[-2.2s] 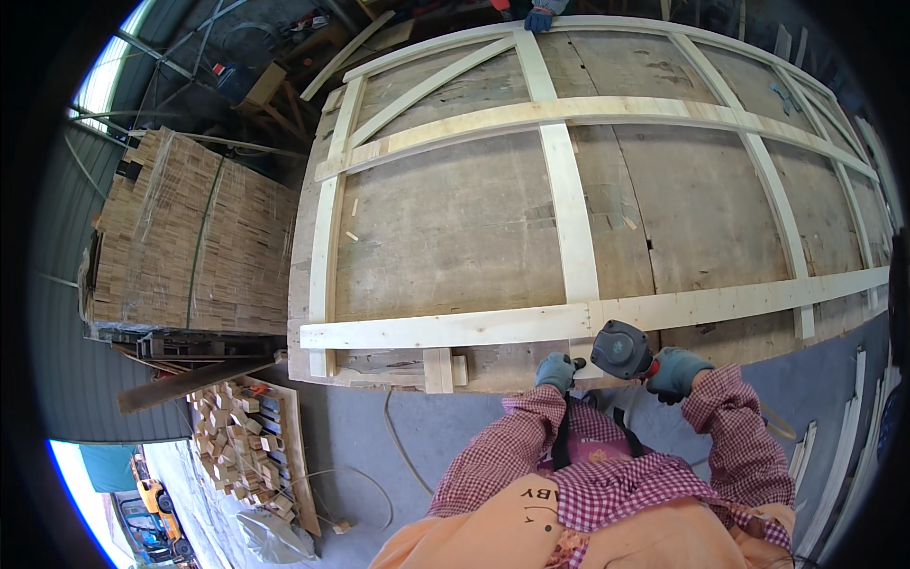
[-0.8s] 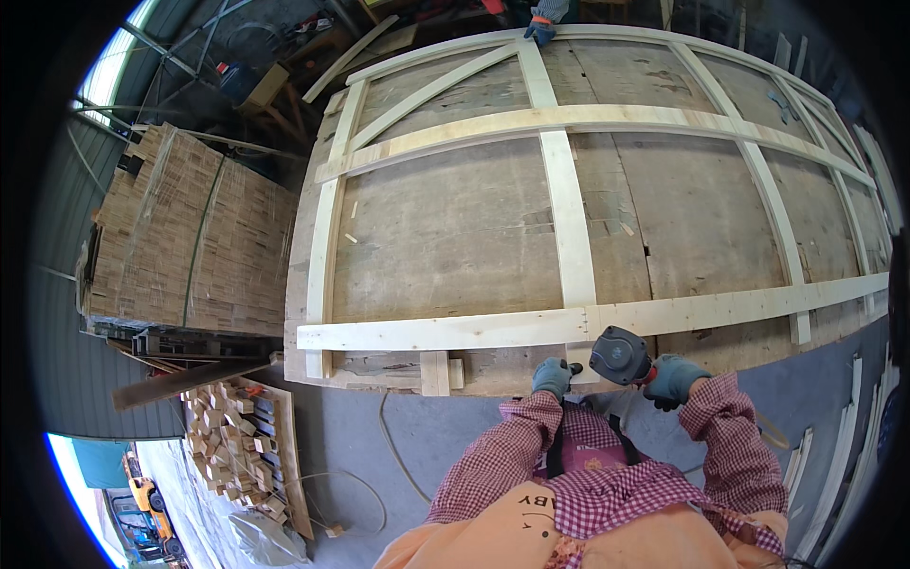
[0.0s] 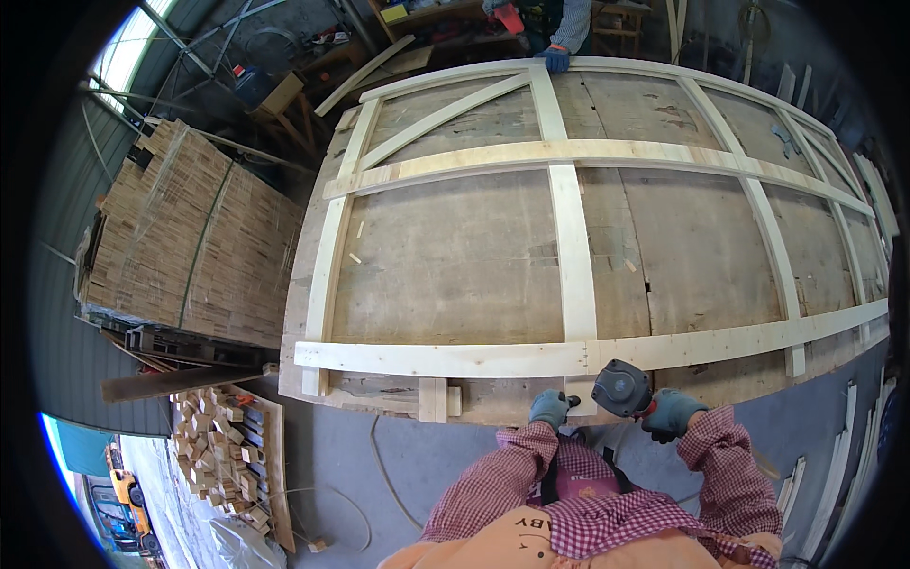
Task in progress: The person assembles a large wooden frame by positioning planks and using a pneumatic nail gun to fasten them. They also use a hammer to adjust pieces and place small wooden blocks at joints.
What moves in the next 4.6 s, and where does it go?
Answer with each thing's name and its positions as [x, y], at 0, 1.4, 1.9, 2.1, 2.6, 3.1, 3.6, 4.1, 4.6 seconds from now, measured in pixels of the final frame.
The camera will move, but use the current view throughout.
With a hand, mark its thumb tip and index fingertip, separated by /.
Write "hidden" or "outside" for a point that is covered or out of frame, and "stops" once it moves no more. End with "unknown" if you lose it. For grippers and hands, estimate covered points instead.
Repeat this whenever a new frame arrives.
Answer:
red and black pneumatic nail gun: [624, 390] [625, 390] [623, 389] [628, 389] [632, 385] [637, 385] [644, 389] [646, 390] [650, 395]
left hand: [576, 398]/[566, 408] [577, 402]/[564, 410] [573, 400]/[566, 407] [577, 397]/[567, 405] [576, 400]/[570, 404] [581, 398]/[569, 404] [577, 398]/[565, 406] [575, 396]/[562, 404] [547, 389]/[541, 350]

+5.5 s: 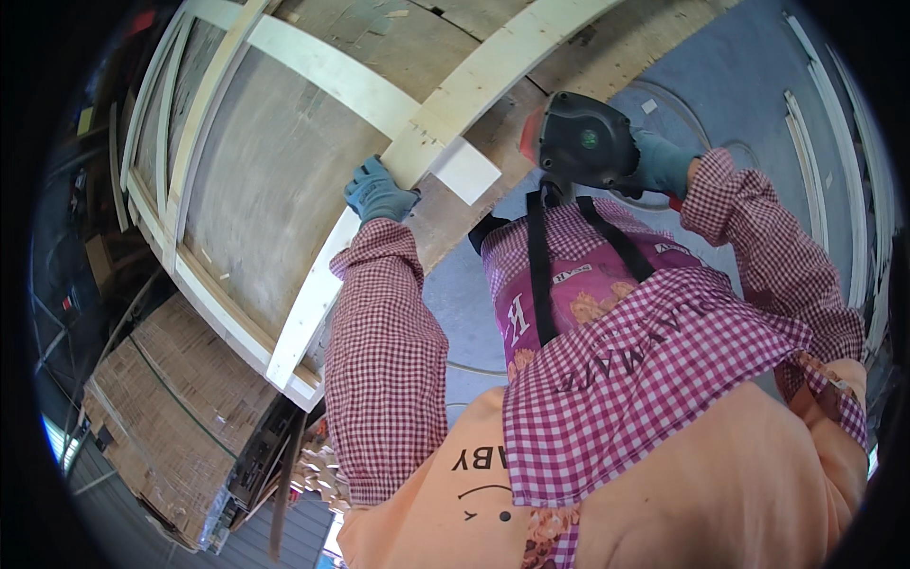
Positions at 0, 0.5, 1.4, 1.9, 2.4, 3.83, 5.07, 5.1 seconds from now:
red and black pneumatic nail gun: [583, 144] [608, 196] [598, 200] [594, 195] [586, 197] [590, 200] [604, 137] [602, 131]
left hand: [415, 197]/[374, 162] [416, 194]/[372, 161] [426, 186]/[387, 154] [424, 189]/[386, 158] [426, 187]/[387, 158] [435, 170]/[392, 144] stops
right hand: [606, 176]/[609, 178] [635, 234]/[614, 191] [617, 164]/[600, 178] [614, 216]/[593, 182] [612, 215]/[594, 191] [617, 241]/[597, 190] [620, 184]/[591, 142] [620, 179]/[593, 137]

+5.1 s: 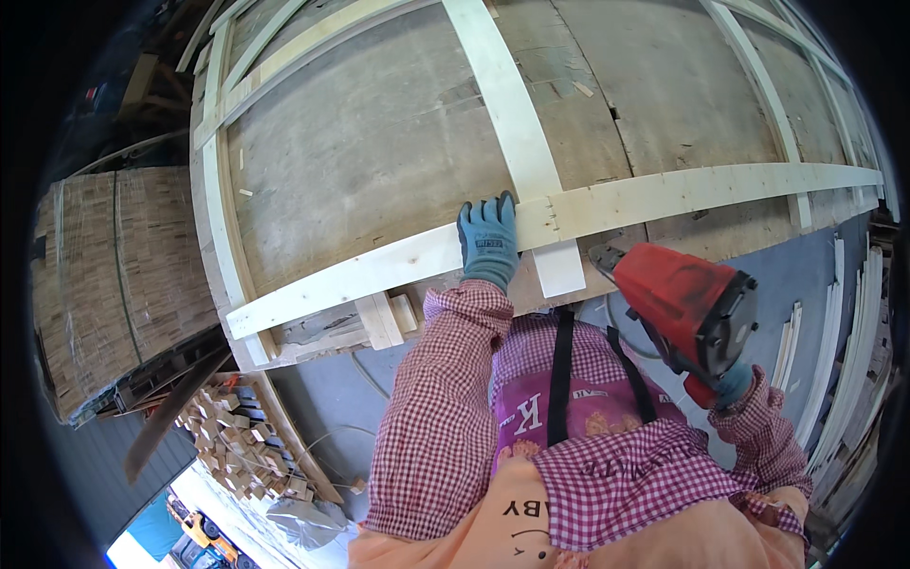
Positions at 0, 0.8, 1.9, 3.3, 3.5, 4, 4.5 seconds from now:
red and black pneumatic nail gun: [682, 304] [684, 310] [663, 275] [664, 288] [693, 307] [631, 26] outside
left hand: [513, 242]/[500, 192] [512, 248]/[508, 204] [516, 244]/[507, 198] [510, 246]/[500, 200] [519, 248]/[509, 199] [504, 208]/[492, 216] [515, 231]/[503, 225]
right hand: [674, 345]/[673, 305] [664, 357]/[669, 340] [659, 332]/[655, 308] [670, 347]/[661, 329] [693, 370]/[689, 344] [647, 59]/[651, 77] outside

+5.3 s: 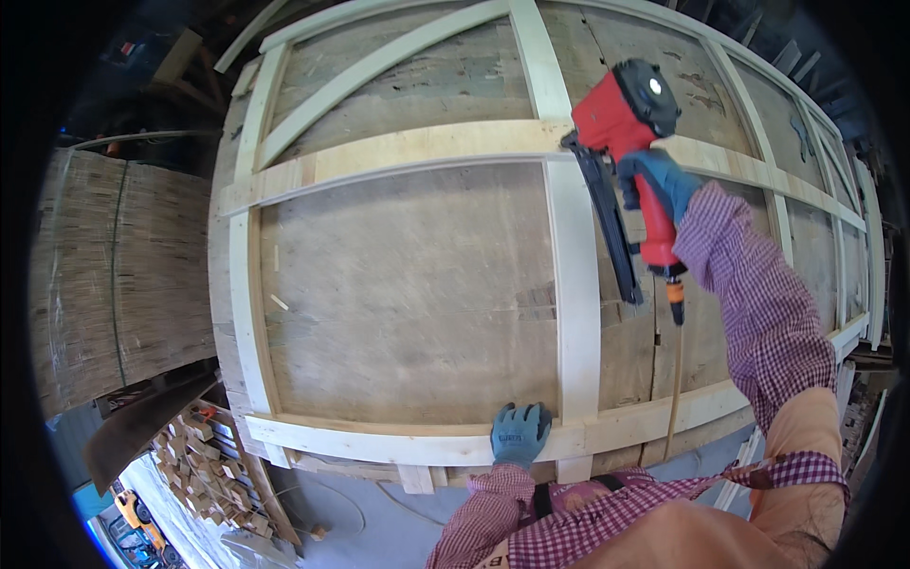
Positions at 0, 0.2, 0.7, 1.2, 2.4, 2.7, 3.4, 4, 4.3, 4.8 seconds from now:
red and black pneumatic nail gun: [626, 139] [671, 224] [737, 437] [743, 511] [795, 437] [805, 414] [784, 413] [785, 422] [795, 414] [798, 408]
small stepped wooden block: [421, 478] [421, 478] [424, 469] [465, 488] [754, 340] stops
left hand: [546, 421]/[538, 404] [480, 443]/[441, 427] [453, 478]/[394, 457] [480, 478]/[446, 484] [744, 356]/[745, 336] [737, 416]/[732, 408] [745, 408]/[743, 404] [746, 409]/[742, 401] [743, 408]/[736, 400] [747, 391]/[739, 396]
right hand: [621, 167]/[619, 173] [669, 259]/[664, 241] [730, 459]/[731, 436] [730, 532]/[736, 519] [790, 455]/[794, 442] [799, 434]/[799, 429] [779, 437]/[781, 420] [780, 449]/[784, 428] [790, 435]/[789, 428] [793, 428]/[792, 417]

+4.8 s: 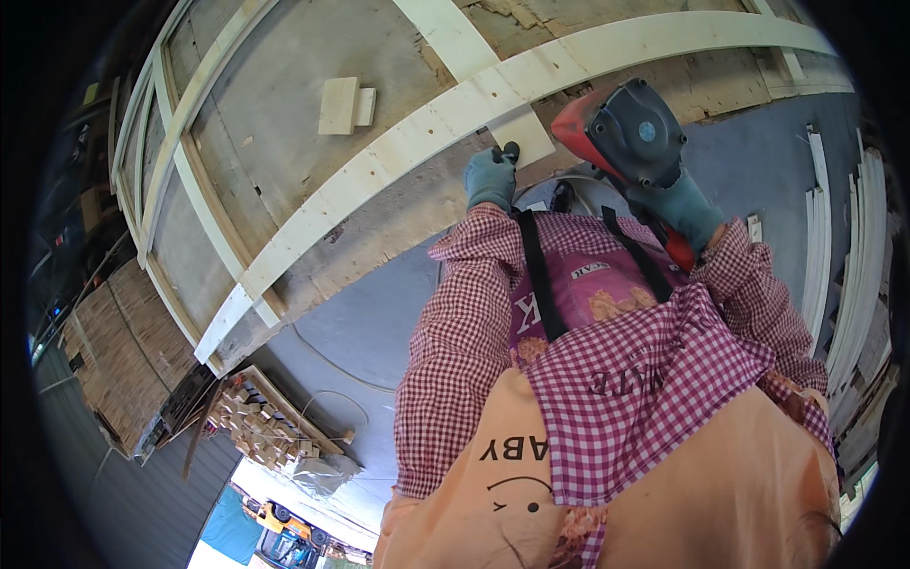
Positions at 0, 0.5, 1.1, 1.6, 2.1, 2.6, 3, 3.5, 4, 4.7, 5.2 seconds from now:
red and black pneumatic nail gun: [623, 139] [620, 133] [621, 137] [630, 162] [643, 186] [640, 102] [647, 83] [623, 100] [613, 87] [628, 111] outside
left hand: [511, 150]/[506, 163] [513, 157]/[505, 163] [518, 161]/[509, 163] [465, 142]/[430, 89] [473, 143]/[442, 101] [483, 148]/[452, 106] [494, 142]/[466, 100] [492, 151]/[463, 107] [490, 152]/[464, 104] [486, 140]/[461, 100] [434, 97]/[429, 115]
right hand: [624, 188]/[620, 163] [625, 182]/[623, 165] [626, 191]/[626, 182] [637, 215]/[623, 181] [646, 233]/[635, 198] [649, 156]/[647, 166] [655, 139]/[657, 158] [638, 147]/[623, 127] [631, 140]/[608, 107] [642, 171]/[630, 135] [660, 11]/[679, 38]

